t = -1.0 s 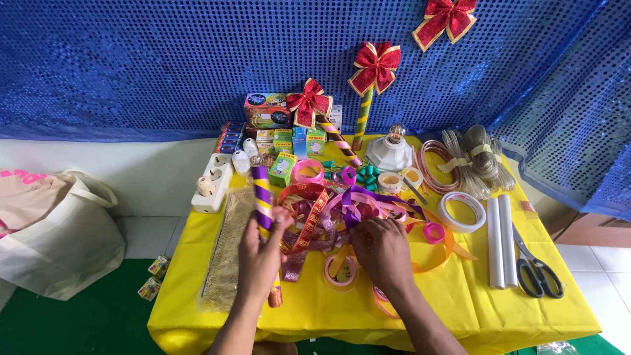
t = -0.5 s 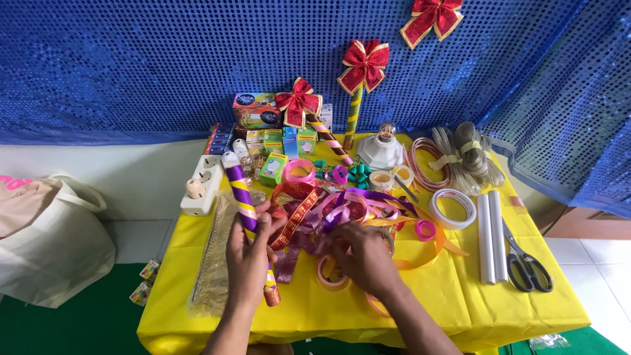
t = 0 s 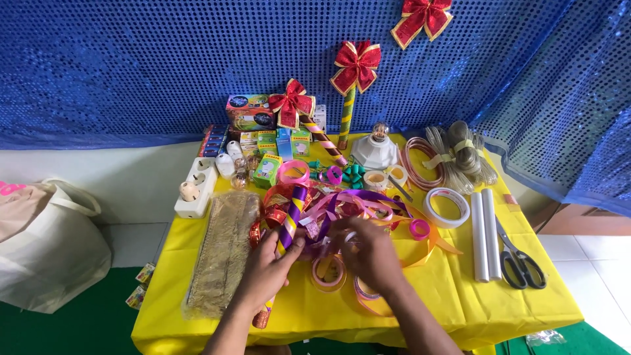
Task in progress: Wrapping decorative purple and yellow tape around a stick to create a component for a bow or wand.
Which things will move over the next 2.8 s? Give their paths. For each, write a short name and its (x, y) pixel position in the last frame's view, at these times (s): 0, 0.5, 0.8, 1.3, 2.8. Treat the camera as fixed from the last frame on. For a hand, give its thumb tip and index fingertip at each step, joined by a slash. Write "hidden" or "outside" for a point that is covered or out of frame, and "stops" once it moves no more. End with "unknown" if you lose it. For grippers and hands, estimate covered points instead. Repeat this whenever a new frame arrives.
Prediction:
purple and yellow striped stick: (282, 250) (281, 248) (285, 254) (282, 252) (224, 236)
purple satin ribbon: (328, 219) (347, 199) (344, 206) stops
light pink ribbon strand: (347, 202) (347, 202) (359, 206) (373, 192) (358, 209)
left hand: (301, 242)/(298, 236) (300, 242)/(297, 232) (303, 246)/(302, 239) (304, 242)/(278, 214) (240, 217)/(232, 205)
right hand: (337, 236)/(331, 229) (372, 223)/(361, 218) (369, 217)/(361, 207) (392, 201)/(406, 172) (381, 210)/(381, 202)

